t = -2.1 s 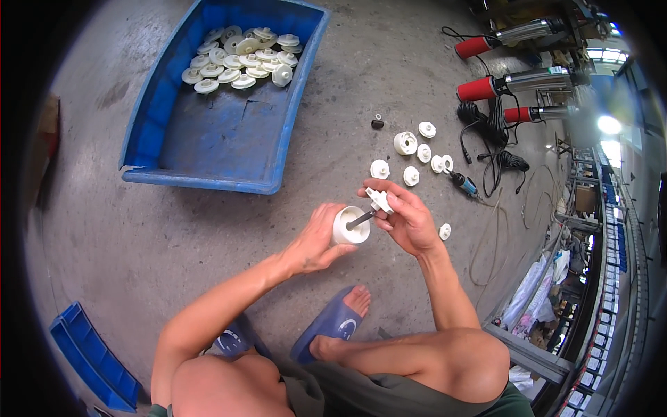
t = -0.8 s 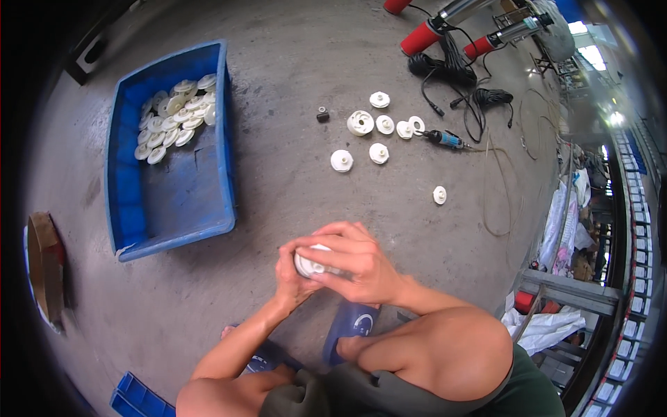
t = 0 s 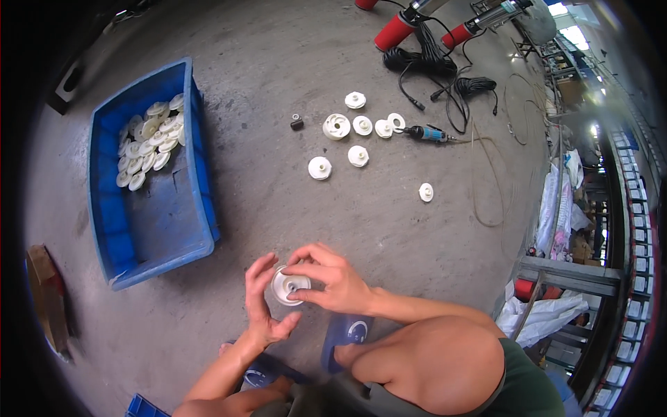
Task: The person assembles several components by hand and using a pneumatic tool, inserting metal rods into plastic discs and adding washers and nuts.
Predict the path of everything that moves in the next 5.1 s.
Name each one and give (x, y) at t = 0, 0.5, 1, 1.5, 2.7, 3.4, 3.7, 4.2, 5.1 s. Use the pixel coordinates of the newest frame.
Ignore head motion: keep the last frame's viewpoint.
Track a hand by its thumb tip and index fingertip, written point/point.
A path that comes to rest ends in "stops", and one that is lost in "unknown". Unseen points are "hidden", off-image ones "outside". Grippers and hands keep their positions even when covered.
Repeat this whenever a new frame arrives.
white cylindrical pump stack on metal shaft: (287, 288) (262, 266) (266, 263) (267, 256) (274, 258) (277, 258) (278, 261) (257, 263) hidden
white plastic impeller disc: (292, 286) (278, 275) (266, 264) hidden hidden hidden hidden hidden hidden
flat white cover ring: (396, 122) (389, 123) (293, 212) (269, 254) hidden hidden hidden hidden hidden
white plastic diffuser cup: (336, 127) (336, 127) (336, 127) (339, 127) (269, 258) (274, 258) (278, 262) (262, 262) hidden
left hand: (304, 306)/(280, 271) (269, 281)/(268, 269) (291, 269)/(258, 238) (291, 262)/(257, 231) (295, 266)/(259, 239) (300, 267)/(278, 234) (297, 275)/(282, 237) (284, 276)/(255, 240) unknown
right hand: (296, 294)/(287, 274) (386, 123)/(402, 116) (303, 194)/(298, 184) (340, 137)/(334, 108) (161, 162)/(161, 153) (289, 245)/(263, 250) (292, 252)/(261, 259) (283, 262)/(270, 242) unknown

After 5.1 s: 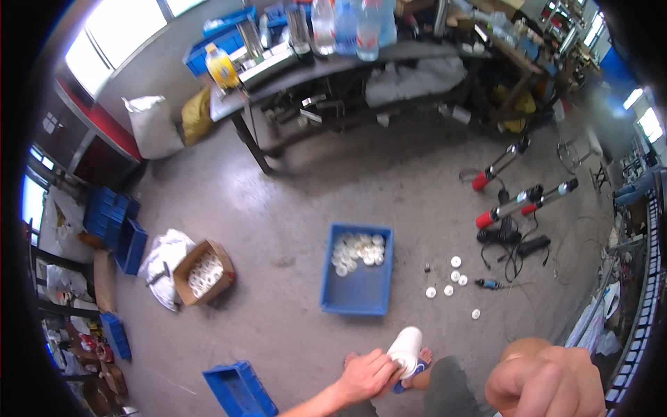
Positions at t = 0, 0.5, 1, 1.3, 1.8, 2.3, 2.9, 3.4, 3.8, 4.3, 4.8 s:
white cylindrical pump stack on metal shaft: (404, 348) (106, 389) (62, 191) (98, 99) (161, 32) (204, 39) stops
left hand: (399, 369)/(397, 365) (107, 392)/(104, 395) (54, 196)/(52, 205) (93, 103)/(90, 106) (161, 34)/(158, 32) (201, 41)/(199, 39) (205, 37)/(203, 35) (205, 37)/(203, 36) (206, 36)/(204, 34) (205, 35)/(203, 34) (207, 35)/(207, 31)

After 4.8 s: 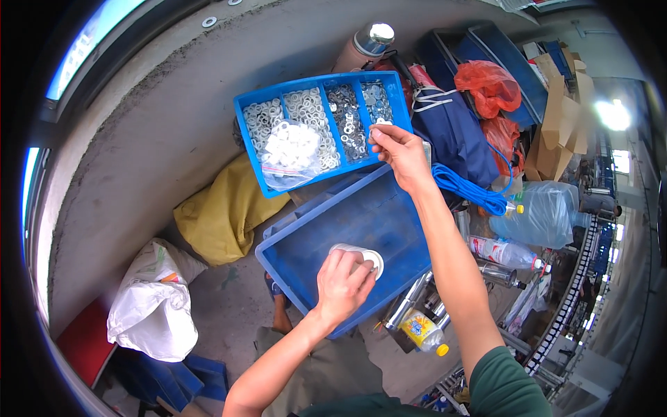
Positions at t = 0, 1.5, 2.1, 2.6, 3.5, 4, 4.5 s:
white cylindrical pump stack on metal shaft: (357, 260) (366, 270) (370, 279) (366, 267) (362, 277) (349, 284) hidden
small metal washers: (372, 134) (385, 274) (380, 266) (386, 279) hidden hidden hidden
left hand: (371, 272)/(372, 266) (383, 286)/(387, 271) (371, 276)/(381, 258) (371, 274)/(380, 260) (358, 287)/(362, 281) (341, 285)/(339, 284) (524, 416)/(526, 416)
right hand: (377, 133)/(372, 131) (390, 275)/(383, 271) (390, 267)/(381, 262) (388, 286)/(392, 277) (363, 294)/(377, 270) outside unknown

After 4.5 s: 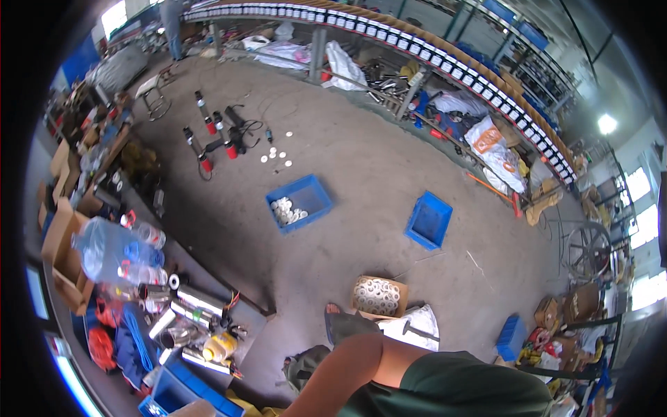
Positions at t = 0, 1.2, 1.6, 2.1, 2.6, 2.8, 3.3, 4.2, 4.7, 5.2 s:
white cylindrical pump stack on metal shaft: hidden (267, 109) (271, 145) (277, 174) (277, 180) stops
left hand: (141, 386)/(140, 388) (269, 113)/(266, 109) (275, 149)/(272, 144) (282, 177)/(278, 174) (281, 181)/(277, 179) stops
right hand: outside (380, 119)/(372, 119) (305, 125)/(309, 127) (274, 168)/(271, 169) (274, 173)/(273, 172) (273, 172)/(271, 171) (272, 170)/(270, 170) (273, 173)/(271, 172) (277, 174)/(275, 175) (278, 175)/(276, 175)

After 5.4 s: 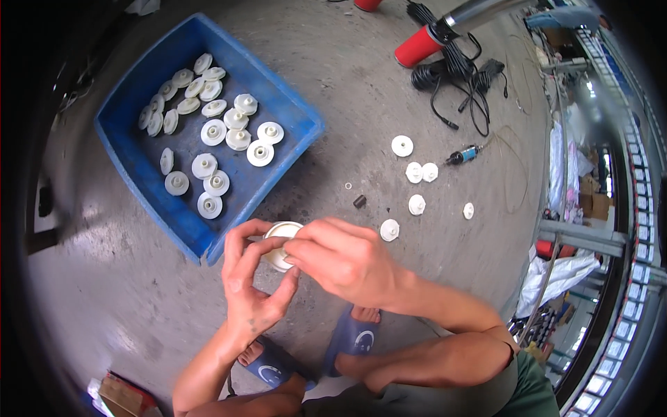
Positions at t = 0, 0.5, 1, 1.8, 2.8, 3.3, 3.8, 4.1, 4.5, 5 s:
white cylindrical pump stack on metal shaft: (281, 245) (265, 248) (266, 256) (274, 259) (288, 261) (296, 271) (297, 271) (298, 271) (292, 268) (288, 254)
small white washer: (348, 186) (348, 186) (348, 186) (320, 214) (312, 289) (323, 304) (323, 303) (323, 301) (333, 269) (343, 233)
left hand: (292, 271)/(283, 242) (262, 274)/(248, 256) (257, 286)/(248, 266) (272, 289)/(268, 272) (301, 300)/(298, 293) (313, 323)/(311, 312) (310, 321)/(311, 316) (312, 318)/(312, 315) (324, 321)/(313, 314) (285, 290)/(278, 275)
right hand: (300, 259)/(294, 248) (308, 212)/(308, 193) (344, 190)/(347, 183) (327, 218)/(328, 214) (323, 288)/(323, 283) (330, 304)/(331, 297) (333, 306)/(329, 298) (331, 309)/(331, 298) (332, 305)/(329, 295) (344, 239)/(348, 232)

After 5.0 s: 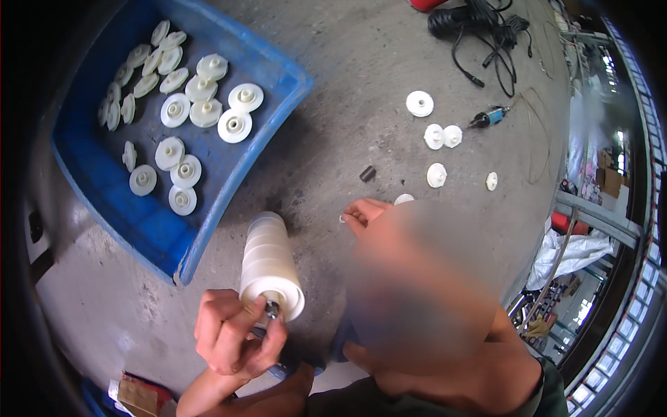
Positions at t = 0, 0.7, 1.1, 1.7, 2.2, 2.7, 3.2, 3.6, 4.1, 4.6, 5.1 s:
white cylindrical pump stack on metal shaft: (270, 267) (271, 262) (271, 264) (252, 257) (240, 262) (226, 266) (245, 265) (263, 266) (266, 277) (259, 272) (255, 268)
dark metal coupling sleeve: (368, 174) (339, 221) (284, 296) (239, 298) (211, 297) (183, 318) (213, 316) (245, 302) (269, 311) (241, 318) (234, 312)
blue and black pneumatic screwdriver: (488, 118) (488, 118) (488, 118) (488, 118) (488, 118) (491, 126) (493, 158) (510, 183) (467, 214) (482, 227) (482, 227)
left hand: (271, 311)/(258, 302) (278, 278)/(267, 263) (284, 280)/(271, 263) (263, 290)/(246, 265) (224, 292)/(207, 277) (202, 318)/(185, 298) (223, 314)/(213, 294) (252, 303)/(245, 287) (269, 307)/(261, 297) (249, 311)/(243, 303) (243, 306)/(236, 297)
right hand: (345, 222)/(350, 214) (350, 226)/(335, 206) (294, 301)/(285, 279) (262, 315)/(258, 286) (471, 112)/(470, 124) (494, 110)/(487, 110) (491, 142)/(483, 126) (502, 161)/(495, 152) (449, 196)/(448, 195) (395, 217)/(430, 193) (422, 174)/(453, 158)

